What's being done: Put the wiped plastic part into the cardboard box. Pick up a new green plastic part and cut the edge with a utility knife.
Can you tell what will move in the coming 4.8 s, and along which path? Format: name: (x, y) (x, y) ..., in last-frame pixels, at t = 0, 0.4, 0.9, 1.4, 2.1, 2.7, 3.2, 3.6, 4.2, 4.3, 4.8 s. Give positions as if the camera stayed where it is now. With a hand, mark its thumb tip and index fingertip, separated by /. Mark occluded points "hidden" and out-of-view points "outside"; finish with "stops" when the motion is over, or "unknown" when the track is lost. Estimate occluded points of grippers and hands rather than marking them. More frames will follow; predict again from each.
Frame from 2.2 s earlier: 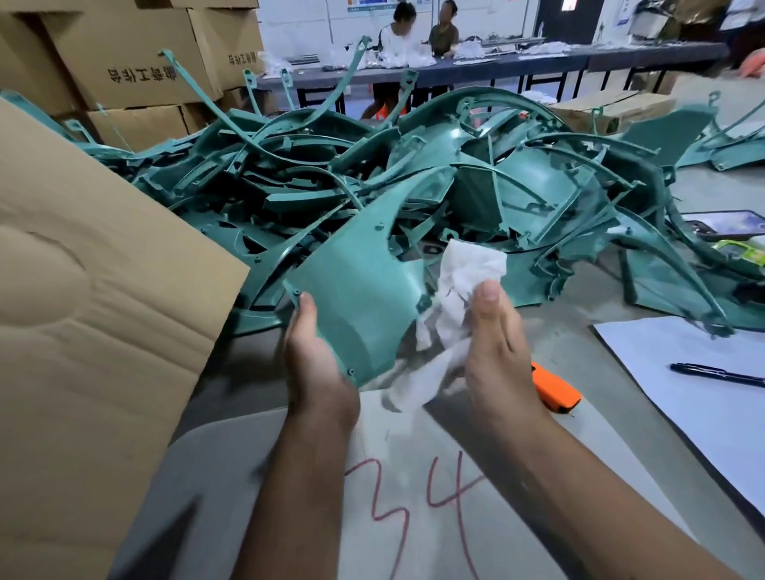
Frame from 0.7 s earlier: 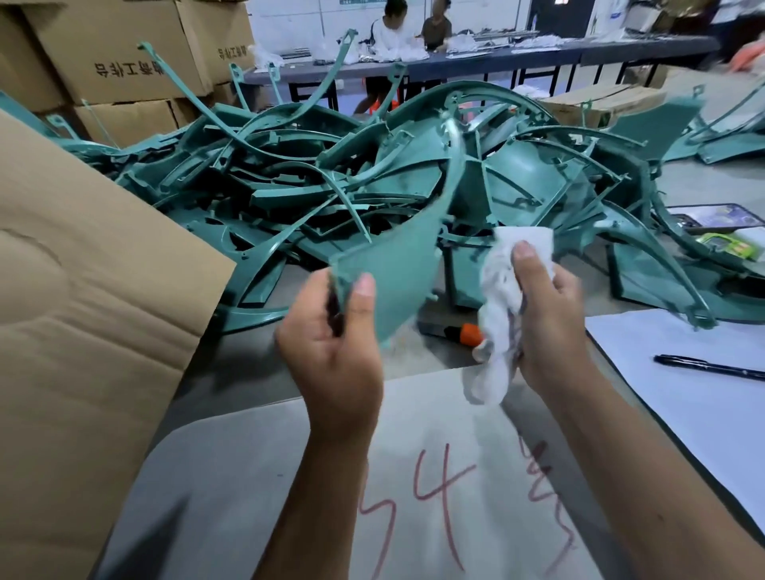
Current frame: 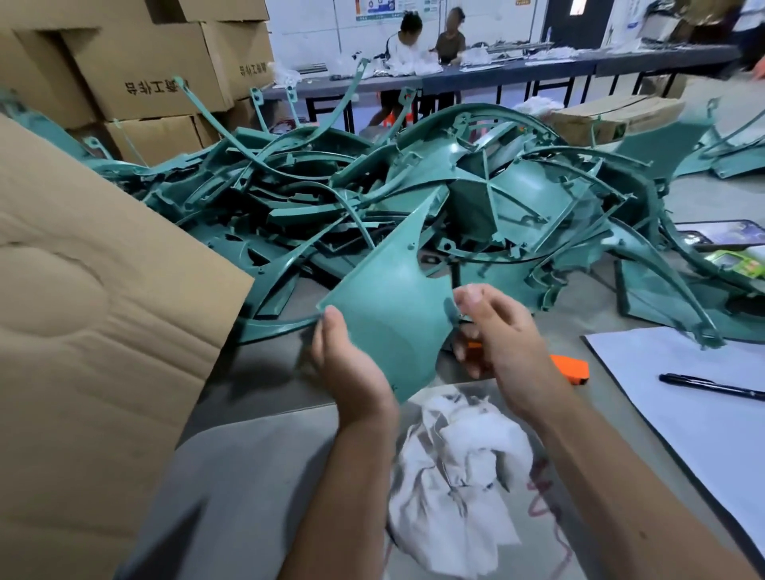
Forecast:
green plastic part: (388, 305) (453, 238) (460, 92) hidden outside hidden hidden hidden hidden hidden hidden
green plastic part: hidden hidden hidden hidden hidden hidden (507, 268) (463, 225) (527, 233) (546, 231) (512, 248)
left hand: (328, 315)/(343, 305) (380, 228)/(390, 237) (350, 56)/(355, 93) unknown
right hand: (464, 289)/(454, 311) (499, 265)/(506, 272) (518, 61)/(542, 55) outside outside (353, 252)/(369, 273) (488, 306)/(479, 302) (491, 185)/(509, 228) (554, 277)/(543, 265) (572, 278)/(561, 264) (480, 316)/(471, 308)

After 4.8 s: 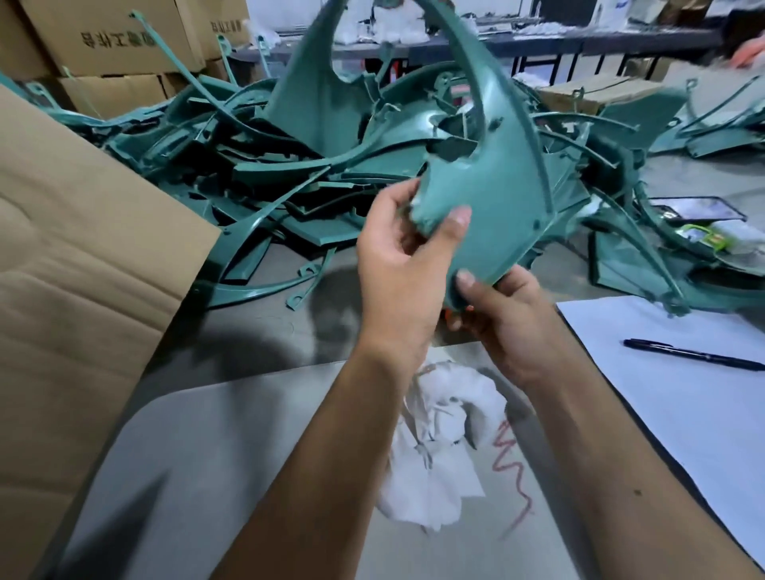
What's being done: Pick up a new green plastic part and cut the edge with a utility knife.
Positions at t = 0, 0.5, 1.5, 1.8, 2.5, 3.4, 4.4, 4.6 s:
green plastic part: (488, 206) (372, 288) (344, 347) (341, 357) (332, 350) (324, 341) (311, 323) (325, 328)
orange utility knife: (454, 317) (490, 321) (431, 289) (481, 274) (437, 287) (434, 267) (397, 320) (411, 294)
left hand: (462, 220)/(439, 193) (352, 296)/(327, 260) (327, 283)/(326, 308) (327, 289)/(324, 316) (279, 270)/(282, 302) (263, 273)/(267, 311) (250, 283)/(259, 322) (258, 278)/(262, 319)
right hand: (454, 278)/(445, 270) (460, 291)/(478, 298) (439, 276)/(446, 312) (481, 260)/(493, 300) (428, 285)/(443, 308) (430, 278)/(431, 266) (393, 326)/(376, 309) (402, 300)/(397, 306)

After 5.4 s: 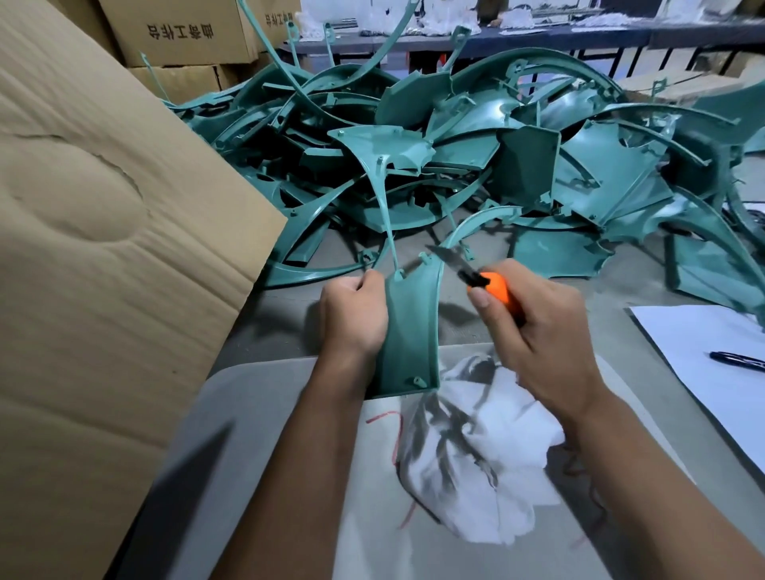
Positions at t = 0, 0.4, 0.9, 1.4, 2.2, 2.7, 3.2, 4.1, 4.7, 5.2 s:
green plastic part: (409, 325) (400, 324) (399, 321) (401, 324) (405, 328) (406, 329) (407, 327) (401, 328) (382, 314) (363, 301)
orange utility knife: (490, 287) (466, 289) (471, 290) (472, 292) (465, 299) (467, 296) (512, 272) (477, 296) (473, 290) (441, 316)
left hand: (377, 272)/(374, 299) (378, 273)/(384, 298) (350, 261)/(361, 291) (349, 249)/(346, 289) (359, 253)/(360, 295) (368, 254)/(381, 288) (362, 266)/(358, 303) (349, 269)/(360, 307) (324, 269)/(329, 301) (304, 270)/(315, 306)
right hand: (478, 281)/(480, 297) (463, 291)/(455, 275) (458, 298)/(458, 279) (463, 292)/(457, 280) (462, 299)/(451, 286) (460, 296)/(455, 283) (529, 265)/(505, 297) (487, 282)/(495, 323) (485, 279)/(481, 317) (443, 310)/(425, 320)

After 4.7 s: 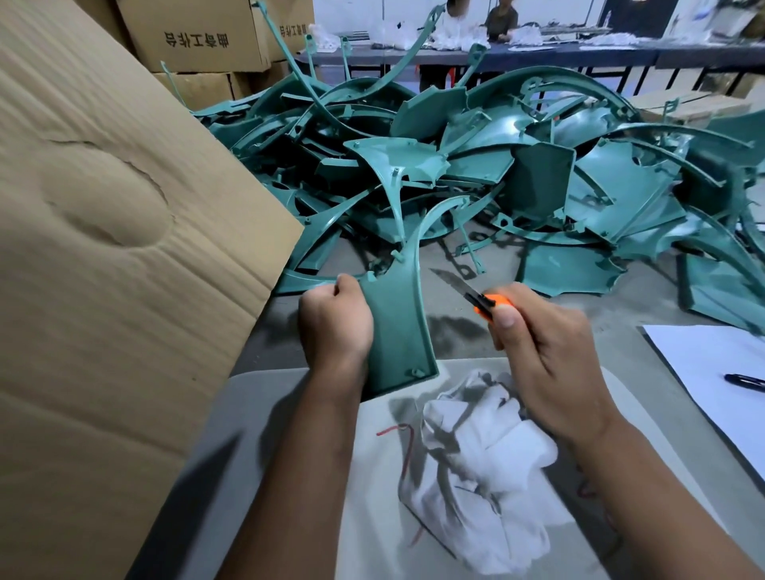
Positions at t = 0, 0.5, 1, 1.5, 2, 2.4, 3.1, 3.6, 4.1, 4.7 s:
green plastic part: (394, 325) (376, 312) (356, 300) (451, 255) (436, 258) (425, 249) (438, 248) (465, 266) (460, 265) (492, 284)
orange utility knife: (490, 306) (456, 330) (528, 336) (560, 305) (555, 278) (518, 298) (554, 277) (532, 292) (558, 293) (606, 289)
left hand: (338, 279)/(342, 311) (317, 279)/(328, 316) (333, 251)/(350, 278) (414, 259)/(408, 245) (404, 263)/(388, 250) (395, 253)/(384, 242) (430, 287)/(405, 282) (452, 300)/(443, 294) (445, 296)/(428, 298) (465, 306)/(446, 302)
right hand: (503, 295)/(497, 333) (459, 324)/(439, 334) (532, 301)/(493, 346) (589, 254)/(526, 273) (544, 277)/(543, 304) (509, 300)/(508, 309) (551, 271)/(539, 296) (533, 278)/(524, 305) (559, 276)/(552, 303) (549, 274)/(546, 269)

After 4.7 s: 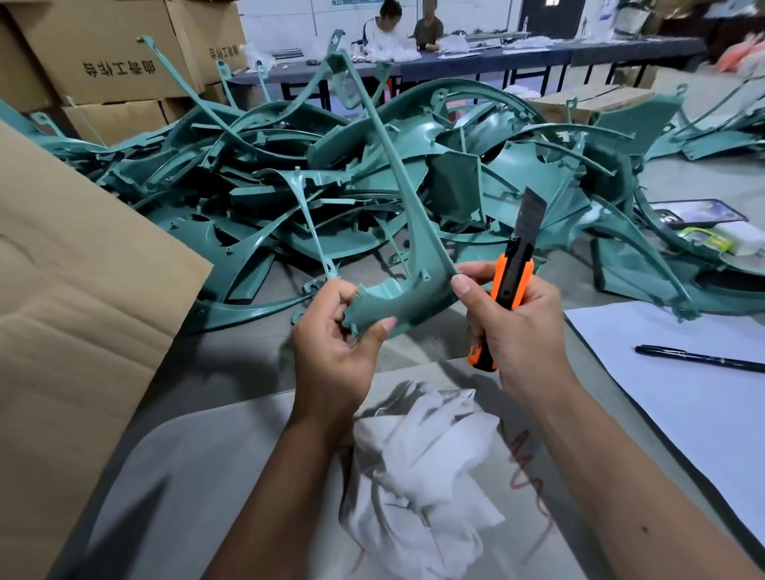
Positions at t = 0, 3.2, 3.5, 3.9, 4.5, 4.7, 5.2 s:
green plastic part: (409, 293) (342, 326) (327, 319) (326, 319) (325, 319) (326, 316) (314, 309)
orange utility knife: (508, 285) (453, 302) (435, 301) (431, 309) (438, 312) (430, 314) (425, 315)
left hand: (389, 317)/(367, 316) (316, 304)/(326, 284) (295, 304)/(301, 299) (299, 306)/(305, 303) (293, 315)/(293, 306) (293, 313)/(300, 299) (287, 308)/(292, 293)
right hand: (457, 277)/(456, 272) (441, 307)/(428, 303) (427, 304)/(426, 312) (419, 312)/(421, 318) (423, 312)/(430, 325) (417, 314)/(419, 325) (410, 318)/(417, 332)

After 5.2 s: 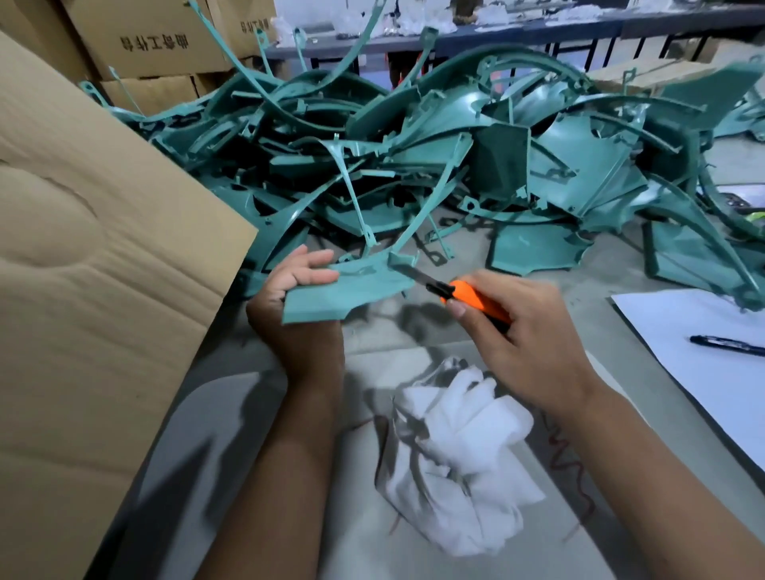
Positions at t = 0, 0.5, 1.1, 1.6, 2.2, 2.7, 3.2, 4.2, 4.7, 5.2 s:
green plastic part: (353, 285) (383, 252) (412, 270) (417, 262) (424, 252) (436, 244) (409, 236) (377, 200) (398, 223) (343, 212)
orange utility knife: (469, 295) (452, 297) (478, 282) (498, 272) (524, 265) (467, 294) (546, 251) (490, 292) (516, 273) (542, 322)
left hand: (326, 282)/(332, 267) (376, 268)/(375, 267) (409, 278)/(414, 263) (397, 277)/(400, 259) (409, 276)/(409, 296) (435, 291)/(433, 304) (419, 279)/(415, 261) (351, 241)/(347, 238) (363, 254)/(361, 240) (310, 245)/(306, 223)
right hand: (452, 297)/(459, 312) (443, 296)/(444, 303) (472, 276)/(484, 306) (491, 266)/(493, 296) (511, 257)/(512, 276) (454, 291)/(454, 285) (533, 244)/(531, 276) (467, 285)/(477, 311) (498, 262)/(511, 302) (449, 454)/(407, 379)

